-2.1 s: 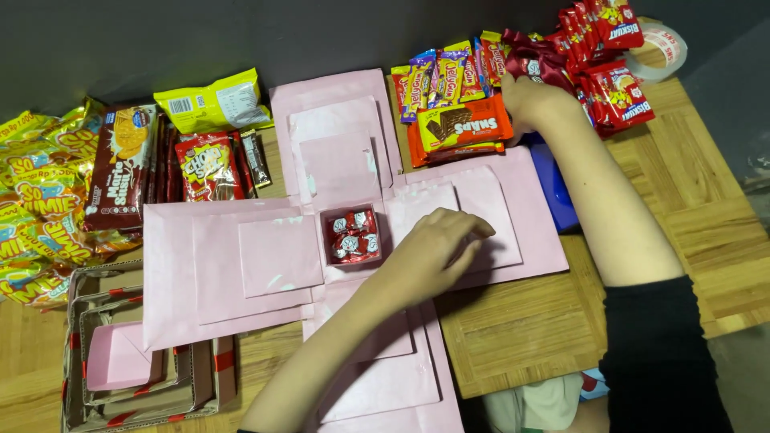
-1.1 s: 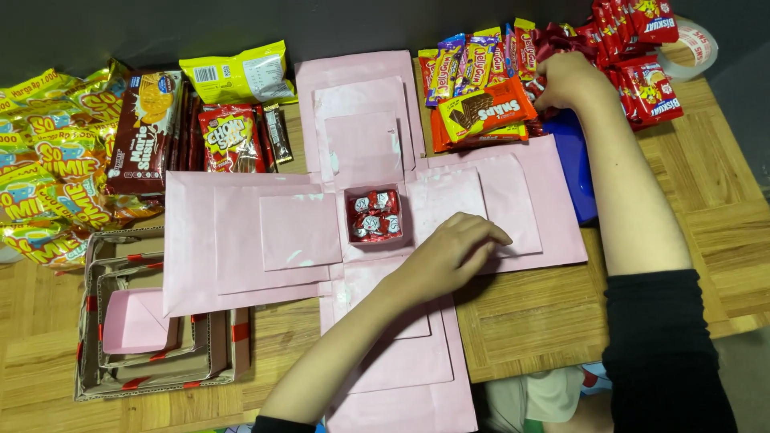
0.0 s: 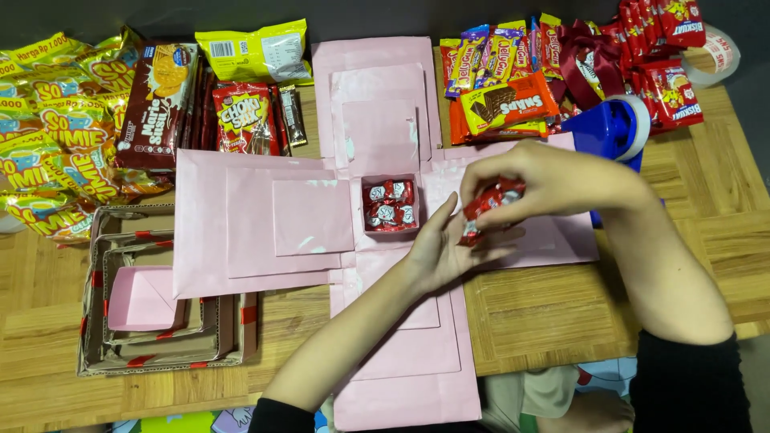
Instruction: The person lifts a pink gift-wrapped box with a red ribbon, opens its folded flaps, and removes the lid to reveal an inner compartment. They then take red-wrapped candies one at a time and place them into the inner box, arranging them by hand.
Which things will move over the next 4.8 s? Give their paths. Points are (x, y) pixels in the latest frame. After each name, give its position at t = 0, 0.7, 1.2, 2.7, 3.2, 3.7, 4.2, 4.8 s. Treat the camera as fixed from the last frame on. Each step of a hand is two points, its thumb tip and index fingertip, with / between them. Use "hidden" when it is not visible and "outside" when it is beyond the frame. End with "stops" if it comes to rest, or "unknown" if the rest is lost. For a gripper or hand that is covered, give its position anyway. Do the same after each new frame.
handful of red-wrapped candies: (491, 207) (454, 217) (462, 227) (451, 221) (405, 182) (332, 157) stops
red-wrapped candy: hidden hidden hidden (497, 155) (431, 138) (384, 183) (388, 194) (390, 193)
left hand: (458, 192)/(506, 199) (442, 185)/(480, 172) (452, 194)/(496, 190) (439, 188)/(482, 180) (379, 155)/(420, 140) (306, 140)/(327, 121) (308, 144)/(330, 127) (309, 145)/(331, 128)
right hand: (484, 221)/(471, 210) (567, 82)/(564, 62) (560, 136)/(562, 82) (507, 173)/(489, 140) (437, 142)/(432, 127) (390, 170)/(388, 165) (384, 194)/(388, 191) (385, 223)/(397, 202)

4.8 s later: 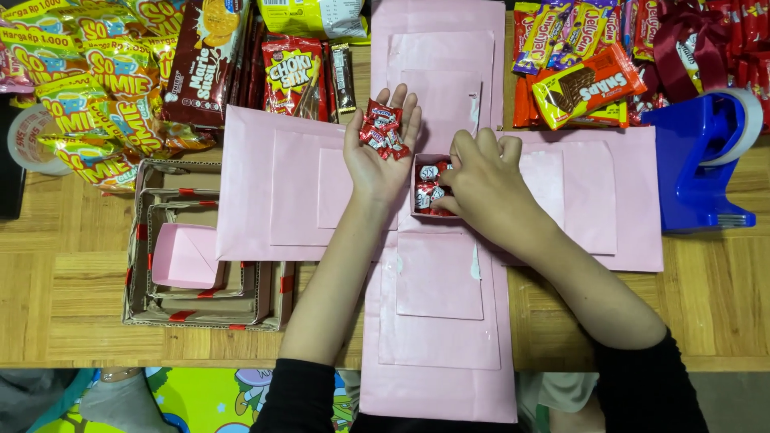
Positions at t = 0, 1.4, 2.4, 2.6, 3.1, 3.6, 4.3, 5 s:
red-wrapped candy: (444, 174) (443, 161) (435, 146) (444, 142) (452, 177) (442, 198) (438, 202) (437, 201)
right hand: (434, 207)/(451, 185) (453, 162)/(467, 168) (441, 149)/(436, 135) (442, 155)/(444, 133) (458, 181)/(446, 169) (446, 194)/(452, 191) (441, 202)/(463, 201) (455, 202)/(463, 202)

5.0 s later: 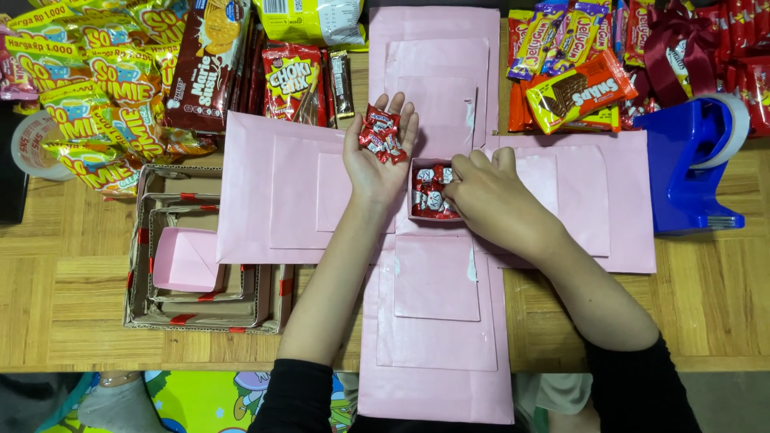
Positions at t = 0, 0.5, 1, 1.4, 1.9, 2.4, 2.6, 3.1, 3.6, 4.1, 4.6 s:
handful of red-wrapped candies: (381, 135) (381, 135) (383, 134) (389, 134) (392, 139) (395, 142) (395, 145) (390, 141) stops
red-wrapped candy: hidden hidden hidden hidden (409, 155) (417, 160) (420, 164) (435, 151) (445, 181) stops
left hand: (357, 115)/(381, 96) (355, 113)/(382, 94) (354, 111)/(381, 92) (363, 112)/(389, 104) (371, 114)/(392, 121) (375, 119)/(387, 131) (375, 125)/(387, 140) (373, 121)/(383, 130) stops
right hand: (453, 200)/(461, 201) (443, 196)/(442, 192) (450, 210)/(439, 206) (428, 179)/(399, 162) (410, 172)/(408, 158) (407, 169)/(413, 149) (405, 177)/(415, 142) (449, 149)/(447, 138) (457, 194)/(456, 194) (455, 200)/(452, 200) (444, 208)/(427, 203)

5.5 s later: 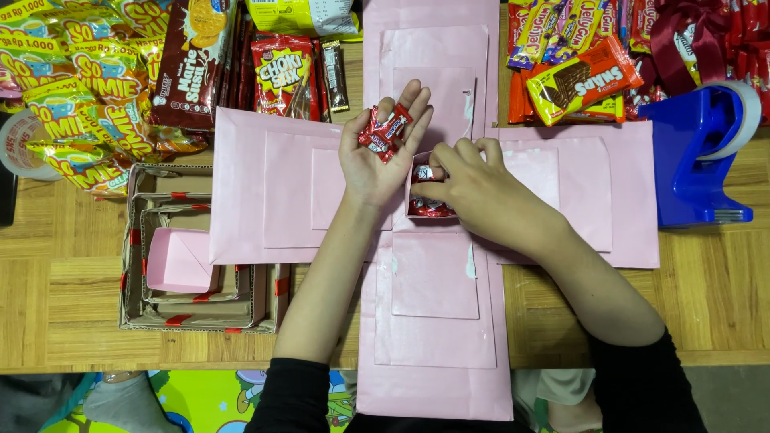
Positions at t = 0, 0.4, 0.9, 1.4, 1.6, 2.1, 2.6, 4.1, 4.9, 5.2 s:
red-wrapped candy: hidden hidden hidden hidden hidden hidden hidden (431, 196) (429, 188) (420, 176)
left hand: (369, 112)/(377, 120) (368, 112)/(376, 120) (367, 112)/(376, 122) (368, 112)/(375, 123) (368, 112)/(375, 122) (369, 112)/(375, 121) (365, 108)/(380, 110) (366, 108)/(391, 90) stops
right hand: (447, 195)/(416, 191) (450, 195)/(424, 191) (467, 176)/(452, 173) (463, 176)/(460, 175) (461, 180)/(455, 173) (452, 179)/(443, 166) (472, 170)/(461, 177) (430, 186)/(433, 174) (435, 184)/(439, 178) (425, 189)/(428, 179)

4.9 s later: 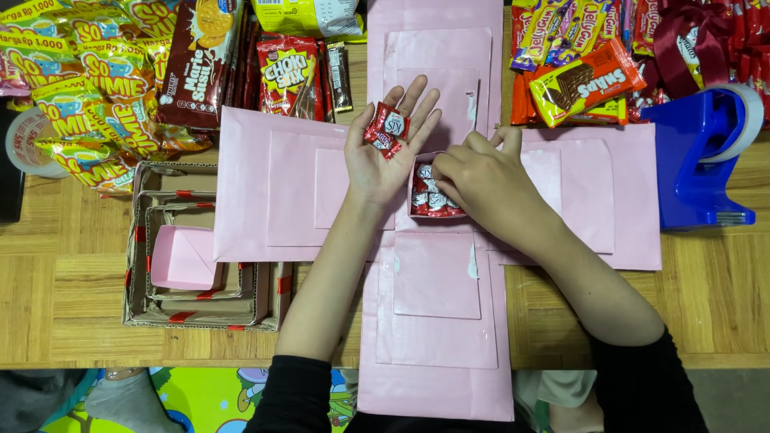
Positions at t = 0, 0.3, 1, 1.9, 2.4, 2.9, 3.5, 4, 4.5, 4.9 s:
red-wrapped candy: (433, 186) (424, 174) (422, 172) (424, 171) hidden hidden hidden hidden hidden hidden
red-wrapped candy: hidden hidden hidden hidden hidden (409, 149) (437, 186) (435, 193) (434, 198) hidden
left hand: (372, 107)/(396, 89) (373, 106)/(397, 88) (372, 107)/(396, 89) (368, 104)/(394, 87) (372, 108)/(404, 89) (372, 105)/(418, 72) (367, 105)/(406, 73) (369, 105)/(409, 71) (379, 108)/(413, 73) (397, 107)/(418, 80)
right hand: (439, 183)/(443, 177) (429, 188)/(432, 178) (434, 190)/(434, 183) (433, 198)/(429, 200) (439, 166)/(419, 162) (434, 163)/(412, 156) (434, 182)/(426, 164) (432, 190)/(437, 185) (436, 160)/(441, 158) (429, 157)/(401, 130)

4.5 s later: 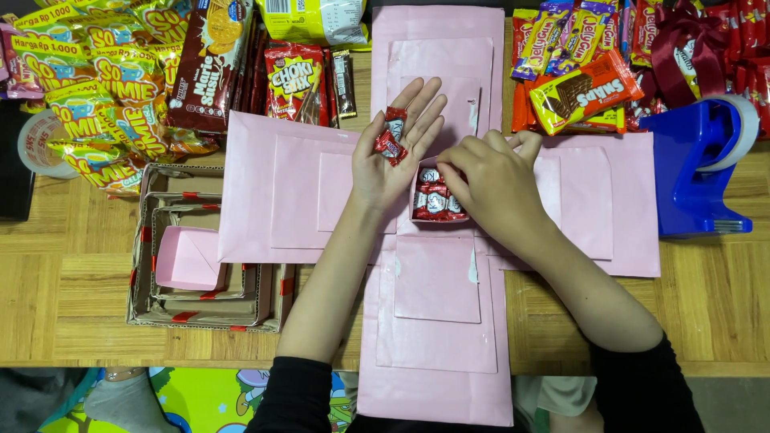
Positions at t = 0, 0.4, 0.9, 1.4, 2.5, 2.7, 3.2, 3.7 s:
red-wrapped candy: hidden (408, 155) (410, 170) (428, 170) (455, 200) (455, 200) hidden hidden
red-wrapped candy: hidden hidden (401, 126) (397, 126) (396, 126) (396, 119) (401, 149) (411, 146)
left hand: (385, 114)/(418, 82) (402, 114)/(423, 88) (394, 109)/(419, 87) (389, 106)/(417, 86) (388, 107)/(416, 87) (405, 117)/(418, 88) (386, 105)/(450, 101) (382, 105)/(445, 88)
right hand: (439, 164)/(444, 163) (433, 162)/(406, 134) (413, 167)/(420, 171) (430, 164)/(439, 162) (489, 213)/(468, 218) (487, 201)/(466, 205) (426, 165)/(415, 162) (434, 162)/(418, 152)

